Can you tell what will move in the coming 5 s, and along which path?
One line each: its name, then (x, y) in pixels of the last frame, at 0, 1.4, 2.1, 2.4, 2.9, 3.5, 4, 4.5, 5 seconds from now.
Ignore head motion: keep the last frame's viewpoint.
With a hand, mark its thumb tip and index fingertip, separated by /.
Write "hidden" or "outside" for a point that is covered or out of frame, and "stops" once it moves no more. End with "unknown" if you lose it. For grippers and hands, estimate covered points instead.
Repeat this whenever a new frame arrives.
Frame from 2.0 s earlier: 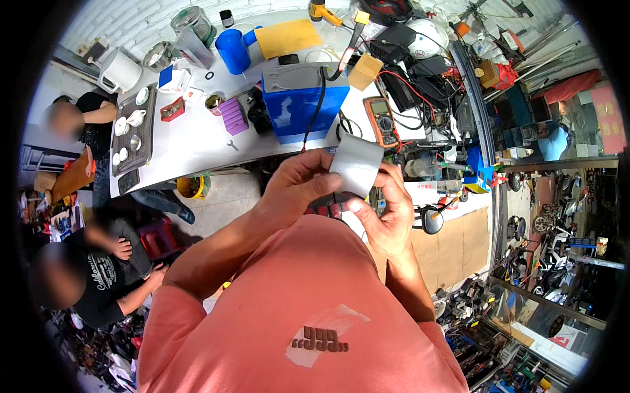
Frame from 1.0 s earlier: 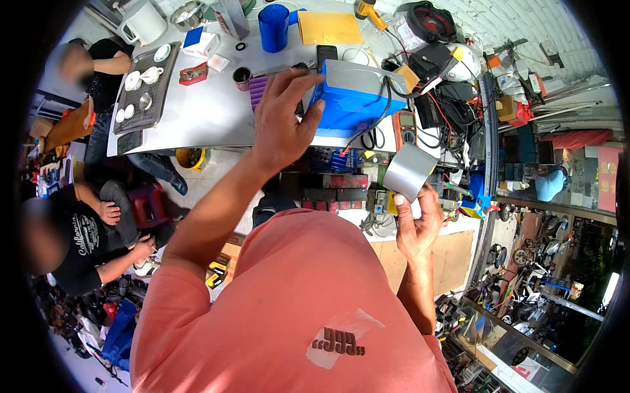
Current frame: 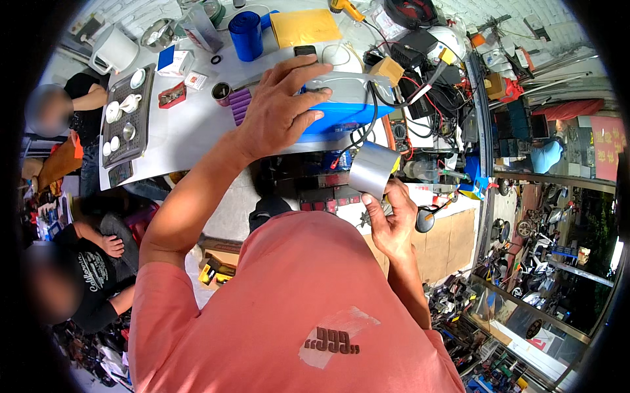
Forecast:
roll of silver duct tape: (374, 170) (374, 163) (383, 170) (387, 170) (391, 180) (396, 180) (390, 188) (391, 185) (381, 192)
blue battery pack with cables: (340, 105) (354, 106) (356, 109) (341, 106) stops
left hand: (315, 114)/(328, 96) (339, 122)/(345, 110) (341, 118)/(356, 99) (340, 154)/(348, 152) (368, 190)/(373, 172) (372, 183)/(371, 173) (377, 192)/(378, 185) (380, 180)/(379, 167) (374, 178)/(371, 176)
right hand: (365, 196)/(371, 188) (367, 190)/(373, 179) (374, 196)/(381, 185) (379, 196)/(388, 188) (381, 207)/(387, 200) (387, 206)/(393, 201) (389, 199)/(390, 198) (384, 204)/(392, 198) (382, 207)/(393, 201)

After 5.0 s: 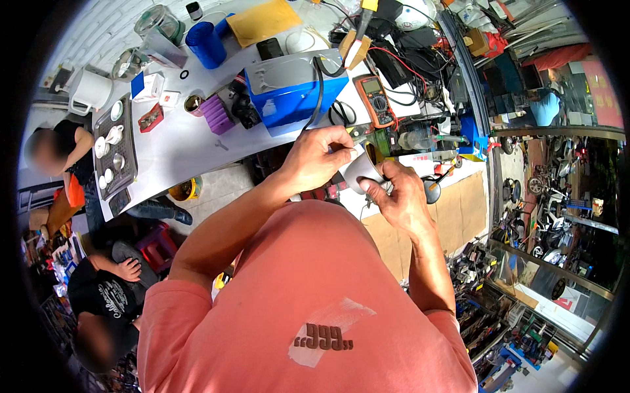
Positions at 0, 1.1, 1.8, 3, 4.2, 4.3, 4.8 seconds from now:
roll of silver duct tape: (362, 169) (367, 116) (401, 92) (396, 77) stops
left hand: (352, 156)/(349, 154) (279, 103)/(275, 111) (251, 89)/(246, 97) (262, 78)/(254, 85) (256, 80)/(244, 86) stops
right hand: (365, 184)/(377, 176) (346, 91)/(372, 95) (369, 82)/(392, 85) (371, 67)/(386, 72) (366, 62)/(377, 64) (369, 62)/(375, 63) (374, 64)/(377, 64)

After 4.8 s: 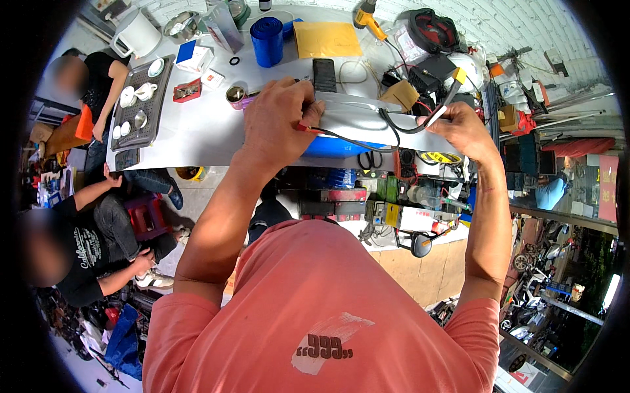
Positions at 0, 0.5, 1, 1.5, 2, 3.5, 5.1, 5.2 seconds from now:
left hand: (320, 105)/(305, 103) (314, 104)/(303, 101) (313, 103)/(315, 84) (335, 118)/(335, 90) (383, 142)/(395, 106) (394, 84)/(362, 96) stops
right hand: (422, 126)/(424, 126) (423, 128)/(422, 128) (422, 126)/(422, 125) (418, 127)/(438, 142) (416, 128)/(432, 143) (416, 126)/(443, 142) (406, 124)/(429, 135) (406, 124)/(428, 134)

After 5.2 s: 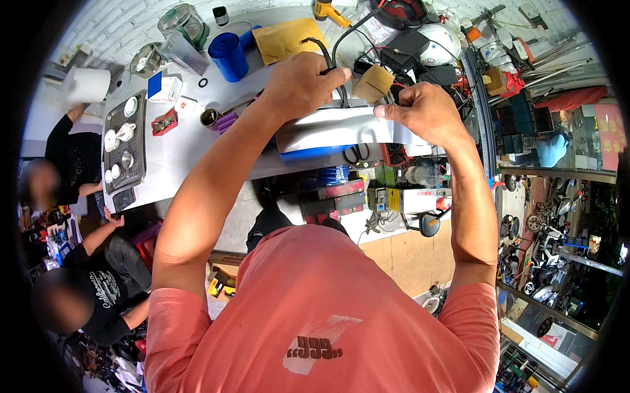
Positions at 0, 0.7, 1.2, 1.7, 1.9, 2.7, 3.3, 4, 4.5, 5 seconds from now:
roll of silver duct tape: (415, 135) (416, 130) (409, 129) (418, 128) (416, 128) (417, 128) (403, 128) stops
left hand: (351, 75)/(321, 95) (350, 76)/(319, 94) (359, 79)/(325, 91) (344, 109)/(328, 90) (290, 112)/(297, 93) (342, 118)/(326, 106) (355, 101)/(331, 103) (361, 105)/(330, 106) (358, 117)/(330, 107) (367, 115)/(320, 111)
right hand: (377, 115)/(405, 120) (378, 115)/(403, 118) (374, 112)/(405, 118) (377, 110)/(403, 114) (378, 111)/(413, 116) (378, 112)/(410, 115) (378, 112)/(405, 119) (390, 100)/(413, 111) (384, 110)/(401, 118) (382, 113)/(407, 117)

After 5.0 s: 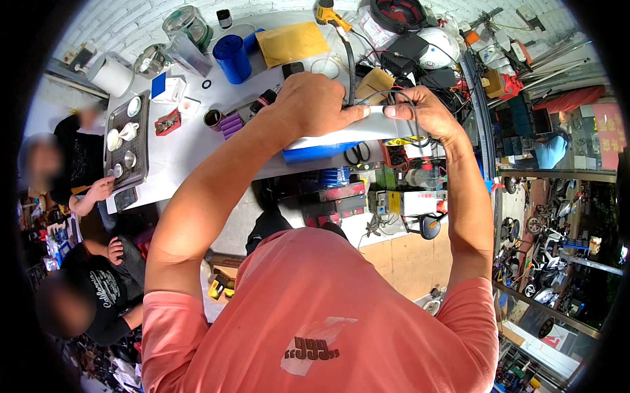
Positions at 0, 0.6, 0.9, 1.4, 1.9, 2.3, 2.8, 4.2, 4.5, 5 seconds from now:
roll of silver duct tape: (406, 129) (398, 131) (389, 130) stops
left hand: (367, 115)/(322, 111) (372, 120)/(328, 110) (374, 123)/(325, 111) (370, 127)/(325, 103) (337, 115)/(324, 101) (343, 116)/(325, 105) (353, 116)/(332, 109) (315, 110)/(313, 109) (333, 111)/(315, 111) (298, 112)/(300, 114)
right hand: (382, 113)/(406, 116) (382, 114)/(397, 120) (384, 112)/(390, 121) (382, 110)/(378, 114) (356, 125)/(353, 97) (346, 93)/(354, 94) (346, 93)/(356, 96) (352, 96)/(361, 96) stops

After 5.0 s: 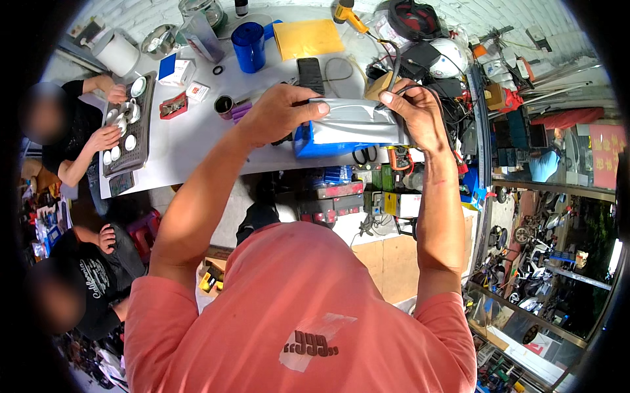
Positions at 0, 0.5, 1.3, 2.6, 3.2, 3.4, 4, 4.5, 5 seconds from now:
roll of silver duct tape: (407, 132) (407, 132) (407, 132) (407, 132) (407, 132) (407, 132) (407, 132) (425, 131) (443, 125)
black-handled scissors: (364, 153) (364, 153) (364, 153) (364, 153) (364, 153) (355, 152) (366, 181) (383, 209) (398, 182)
left hand: (325, 108)/(323, 110) (334, 112)/(330, 108) (377, 110)/(370, 97) (363, 135)/(376, 123) (375, 141)/(377, 118) (373, 141)/(375, 116) (413, 116)/(398, 112) (416, 134)/(425, 131) (423, 133)/(456, 120)
right hand: (380, 96)/(388, 99) (381, 97)/(390, 104) (397, 108)/(393, 94) (370, 108)/(362, 100) (391, 138)/(388, 137) (357, 153)/(364, 147) (358, 182)/(358, 183) (371, 216)/(371, 207) (374, 192)/(404, 180)

